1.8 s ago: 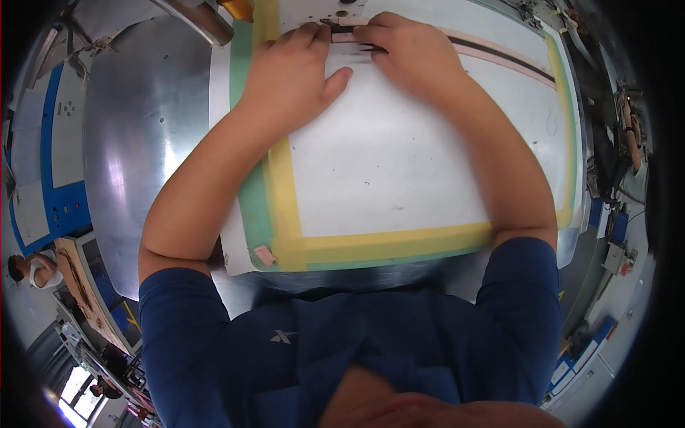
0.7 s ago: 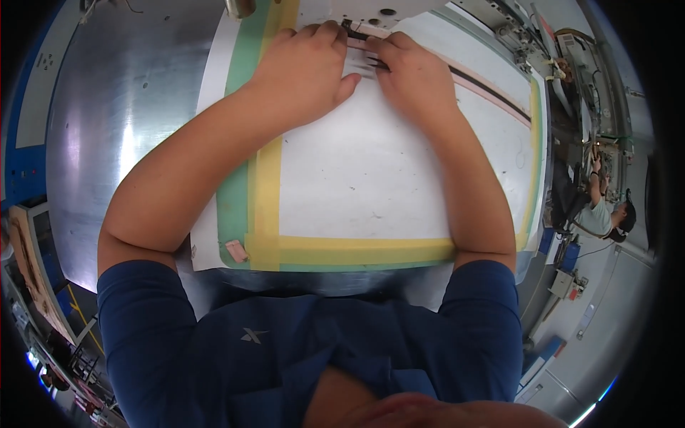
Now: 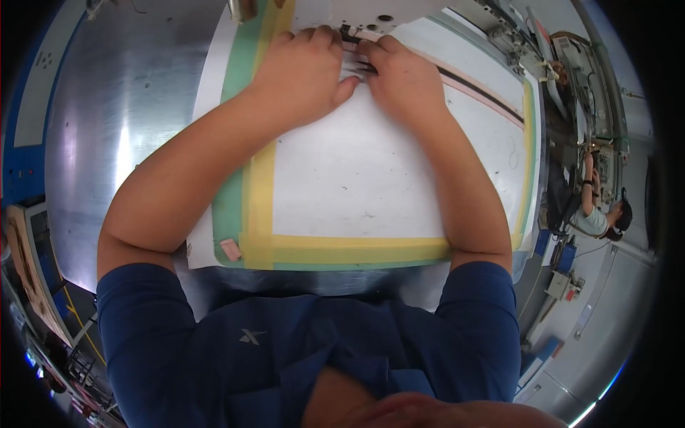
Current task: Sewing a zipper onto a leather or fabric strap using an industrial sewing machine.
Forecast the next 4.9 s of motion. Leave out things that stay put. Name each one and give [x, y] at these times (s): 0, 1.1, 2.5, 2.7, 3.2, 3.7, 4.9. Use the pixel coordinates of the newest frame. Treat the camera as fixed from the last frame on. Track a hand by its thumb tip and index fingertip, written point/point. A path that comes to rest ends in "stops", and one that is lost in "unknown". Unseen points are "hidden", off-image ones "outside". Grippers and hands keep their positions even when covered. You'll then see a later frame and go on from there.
black strap with metal clasp: [442, 72] [421, 61] [403, 55] [394, 51] [375, 45] [349, 40] [264, 26]
small black thread snips: [367, 68] [428, 81] [437, 92] [430, 90] [418, 85] hidden [404, 83]
left hand: [345, 80]/[330, 42] [353, 77]/[349, 37] [366, 91]/[352, 40] [373, 99]/[360, 43] [369, 95]/[347, 47] [354, 89]/[340, 42] [375, 98]/[366, 43]
right hand: [376, 72]/[363, 53] [437, 87]/[427, 68] [444, 100]/[441, 77] [439, 99]/[436, 77] [423, 93]/[422, 72] [442, 98]/[442, 84] [408, 93]/[402, 73]

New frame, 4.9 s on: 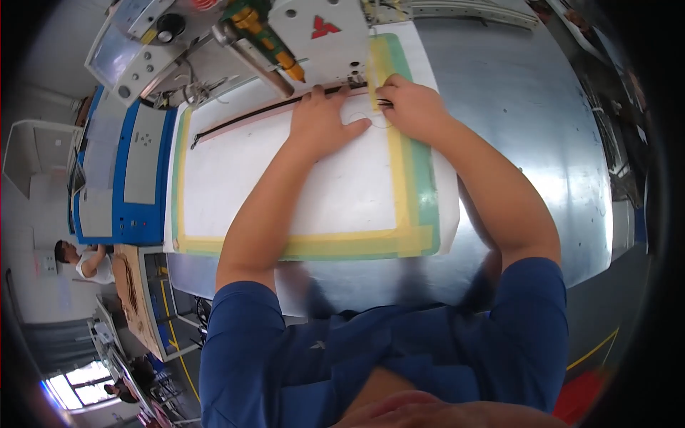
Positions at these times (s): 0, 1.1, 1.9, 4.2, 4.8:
black strap with metal clasp: [273, 106] [275, 111] [264, 192] [583, 329] hidden
small black thread snips: [384, 103] [387, 108] [350, 106] hidden hidden
left hand: [363, 123]/[344, 89] [192, 125]/[187, 140] [189, 254]/[197, 272] [164, 240]/[171, 241] [181, 215]/[188, 218]
right hand: [388, 109]/[382, 97] [385, 110]/[380, 101] [360, 110]/[356, 103] [598, 353]/[595, 353] [564, 355]/[559, 354]

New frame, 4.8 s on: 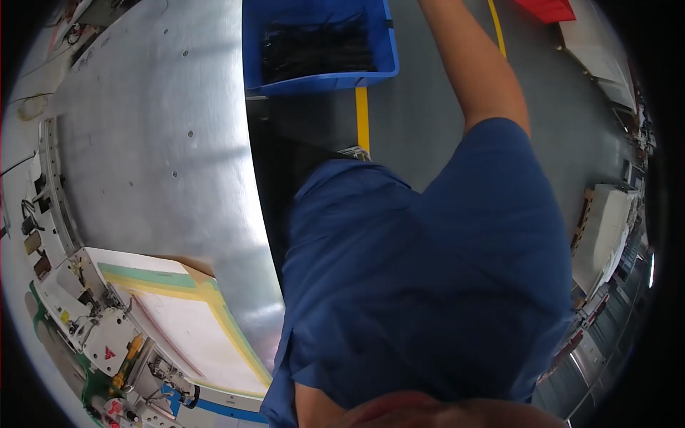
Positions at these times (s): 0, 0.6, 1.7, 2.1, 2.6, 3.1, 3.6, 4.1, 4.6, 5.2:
white cord loop: hidden hidden [333, 383] [333, 383] [333, 383] [333, 383] [333, 383] [336, 379] [334, 383] [305, 363]
left hand: [245, 379]/[252, 372] [353, 410]/[359, 408] [371, 382]/[378, 386] [343, 378]/[341, 379] [349, 375]/[351, 373] [348, 371]/[352, 371] [348, 365]/[346, 369] [336, 356]/[345, 355] [314, 359]/[317, 355] [289, 374]/[291, 370]
right hand: outside [114, 101]/[124, 82] [199, 328]/[196, 321] [196, 327]/[193, 319] [197, 330]/[193, 324] [196, 328]/[192, 321] [199, 328]/[195, 322] [199, 330]/[194, 323] [196, 336]/[192, 330] [197, 335]/[194, 331]

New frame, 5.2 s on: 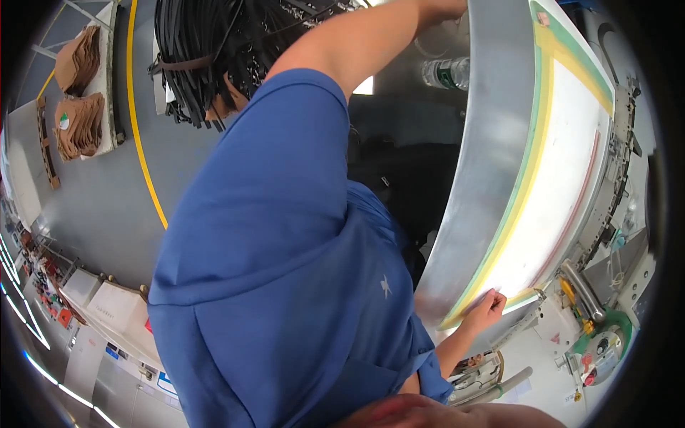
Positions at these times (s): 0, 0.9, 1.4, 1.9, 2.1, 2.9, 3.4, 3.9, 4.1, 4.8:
left hand: [469, 9]/[460, 10] outside outside outside outside outside outside outside outside outside

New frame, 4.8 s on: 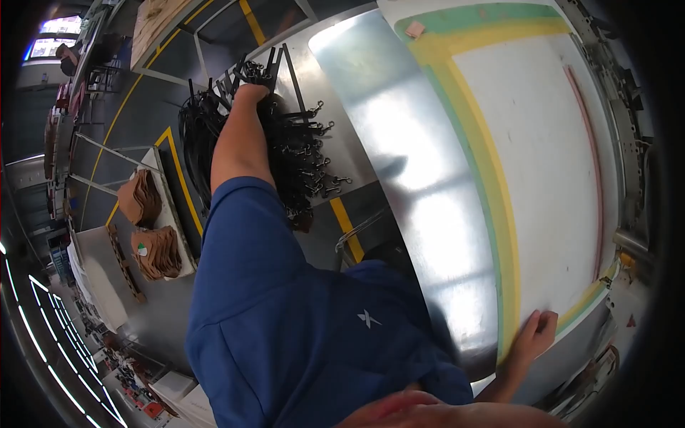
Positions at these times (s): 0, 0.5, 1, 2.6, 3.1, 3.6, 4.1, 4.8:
bundle of black straps with clasps: [219, 112] [215, 121] [223, 111] hidden [606, 260] [538, 275] [496, 255] [534, 285]
black strap with metal clasp: hidden hidden hidden hidden hidden hidden [523, 307] [543, 332]
left hand: [266, 95]/[257, 94] [243, 92]/[242, 92] [222, 63]/[222, 66] unknown
right hand: [539, 314]/[539, 321] [538, 311]/[538, 319] [538, 310]/[539, 315] [561, 340]/[579, 328] [546, 353]/[547, 344] [522, 353]/[533, 341] [505, 377]/[515, 371] [535, 394]/[538, 393]

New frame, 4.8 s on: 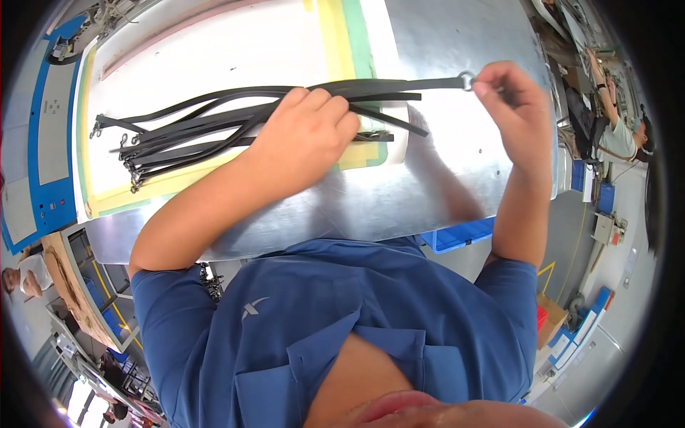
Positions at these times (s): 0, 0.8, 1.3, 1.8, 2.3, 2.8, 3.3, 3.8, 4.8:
small black thread snips: [507, 96] [212, 45] hidden hidden hidden hidden hidden hidden [297, 13]
bundle of black straps with clasps: [252, 118] [146, 169] [234, 108] [242, 100] [242, 100] [242, 100] [268, 102] [311, 102] [364, 60]
black strap with metal clasp: [337, 87] [170, 37] [180, 111] [232, 77] [216, 80] [202, 79] [237, 72] [303, 58] outside
right hand: [477, 88]/[478, 82] [168, 119]/[181, 83] [319, 75]/[327, 58] [517, 45]/[516, 42] [602, 87]/[584, 77] [431, 76]/[422, 87] [317, 109]/[304, 46] [367, 89]/[365, 46] [298, 19]/[284, 4]

